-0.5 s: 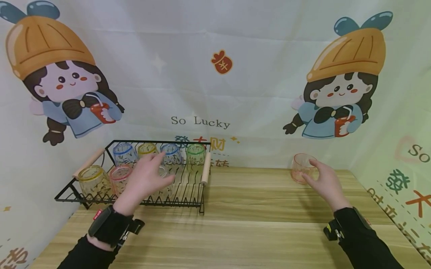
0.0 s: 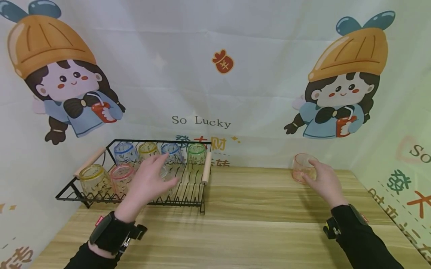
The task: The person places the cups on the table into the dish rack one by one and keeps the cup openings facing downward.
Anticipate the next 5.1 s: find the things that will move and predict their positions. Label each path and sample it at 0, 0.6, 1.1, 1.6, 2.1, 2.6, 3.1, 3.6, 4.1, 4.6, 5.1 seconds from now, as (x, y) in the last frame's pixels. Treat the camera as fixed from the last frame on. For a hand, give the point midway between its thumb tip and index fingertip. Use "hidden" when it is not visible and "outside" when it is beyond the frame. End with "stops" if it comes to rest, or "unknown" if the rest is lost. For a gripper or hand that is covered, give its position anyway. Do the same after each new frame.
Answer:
pink translucent cup with handle: (304, 168) (304, 168) (304, 168) (305, 169) (304, 169) (304, 169) (300, 169) (293, 168) (283, 167) (273, 167) (262, 168)
left hand: (171, 164) (175, 168) (182, 171) (188, 173) (191, 174) (197, 174) (203, 175) (207, 175) (210, 175) (213, 176) (216, 175)
right hand: (294, 165) (294, 166) (292, 166) (289, 167) (290, 168) (293, 169) (289, 171) (286, 172) (278, 172) (270, 174) (262, 175)

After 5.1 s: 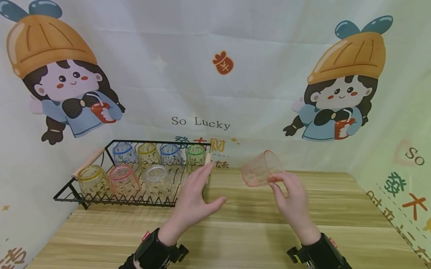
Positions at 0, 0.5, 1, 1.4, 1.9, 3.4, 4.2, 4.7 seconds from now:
pink translucent cup with handle: (261, 169) (252, 171) (243, 174) (241, 176) (240, 177) (222, 174) (204, 170) (192, 168)
left hand: (215, 177) (217, 176) (220, 174) (224, 176) (223, 178) (207, 171) (192, 165) (184, 162)
right hand: (261, 177) (256, 178) (251, 182) (250, 184) (246, 188) (254, 187) (264, 193) (269, 196)

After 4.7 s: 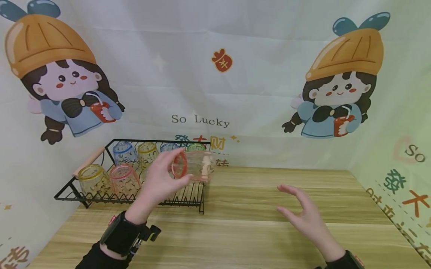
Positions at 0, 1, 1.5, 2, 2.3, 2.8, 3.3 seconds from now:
pink translucent cup with handle: (193, 166) (187, 165) (186, 167) (187, 171) (187, 174) (188, 180) (189, 183)
left hand: (185, 160) (180, 157) (179, 158) (180, 161) (181, 163) (186, 170) (187, 173)
right hand: (269, 192) (276, 193) (277, 197) (276, 200) (278, 198) (281, 197) (281, 196)

